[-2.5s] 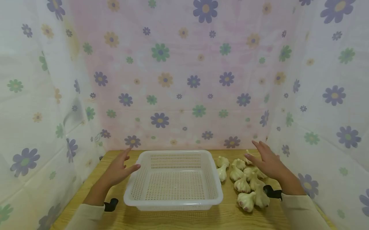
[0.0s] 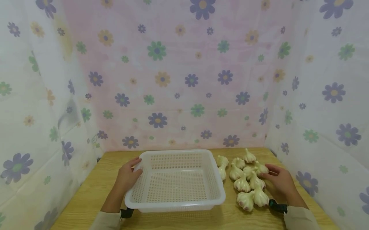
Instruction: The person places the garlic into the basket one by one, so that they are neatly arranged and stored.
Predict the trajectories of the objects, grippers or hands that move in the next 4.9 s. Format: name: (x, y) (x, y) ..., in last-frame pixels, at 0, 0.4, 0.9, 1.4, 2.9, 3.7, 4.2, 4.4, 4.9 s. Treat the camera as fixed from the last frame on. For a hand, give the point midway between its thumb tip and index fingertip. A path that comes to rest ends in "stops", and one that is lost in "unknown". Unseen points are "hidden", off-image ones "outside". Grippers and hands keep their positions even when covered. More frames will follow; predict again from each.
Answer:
white garlic bulb: (261, 170) (262, 170) (262, 167) (262, 161) (222, 147) (193, 151) (180, 158) (176, 161) (162, 168)
right hand: (267, 170) (267, 170) (269, 169) (269, 162) (228, 149) (198, 152) (185, 159) (181, 162) (168, 168)

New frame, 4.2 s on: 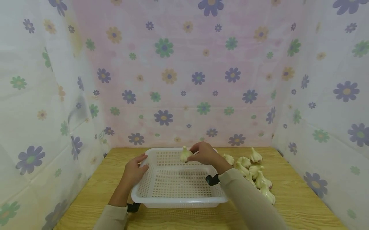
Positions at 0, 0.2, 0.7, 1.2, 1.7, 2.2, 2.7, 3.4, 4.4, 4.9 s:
white garlic bulb: (186, 155) (181, 158) (168, 165) (163, 166) (160, 167) stops
right hand: (191, 157) (186, 160) (174, 166) (170, 167) (167, 168) (165, 168) (165, 167) (165, 159) (180, 152) (200, 153)

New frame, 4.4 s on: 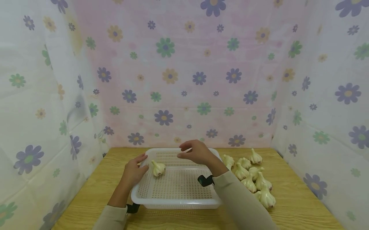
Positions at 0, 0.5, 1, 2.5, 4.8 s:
right hand: (181, 152) (200, 154) (218, 160) (276, 176) unknown

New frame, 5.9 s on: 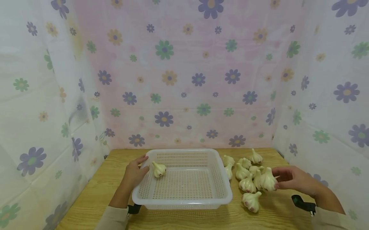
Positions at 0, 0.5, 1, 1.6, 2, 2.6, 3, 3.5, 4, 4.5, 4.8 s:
white garlic bulb: (268, 181) (255, 170) (241, 165) (224, 162) (211, 161) (196, 161) (190, 163) (184, 167) (178, 169) (174, 169) (172, 168)
right hand: (278, 177) (264, 168) (249, 162) (229, 162) (216, 162) (200, 161) (194, 162) (187, 167) (183, 169) (179, 169) (178, 169)

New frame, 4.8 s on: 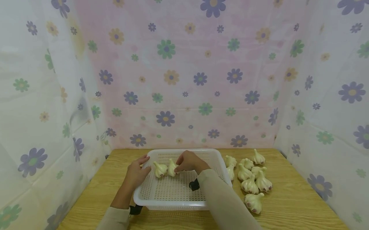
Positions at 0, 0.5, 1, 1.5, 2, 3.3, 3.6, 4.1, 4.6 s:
right hand: (179, 169) (178, 168) (178, 168) (178, 167) (178, 164) (194, 159) (203, 159) (218, 162) (233, 169)

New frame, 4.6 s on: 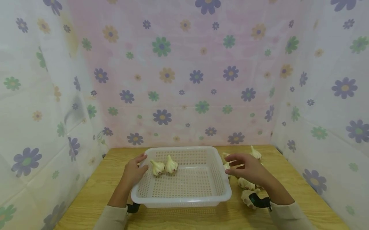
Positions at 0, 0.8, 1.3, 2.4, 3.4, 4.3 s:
white garlic bulb: (248, 198) (248, 198) (248, 198) (243, 197) (236, 190) (236, 186)
right hand: (230, 166) (253, 172) (262, 179) (251, 191) (237, 186) (238, 184)

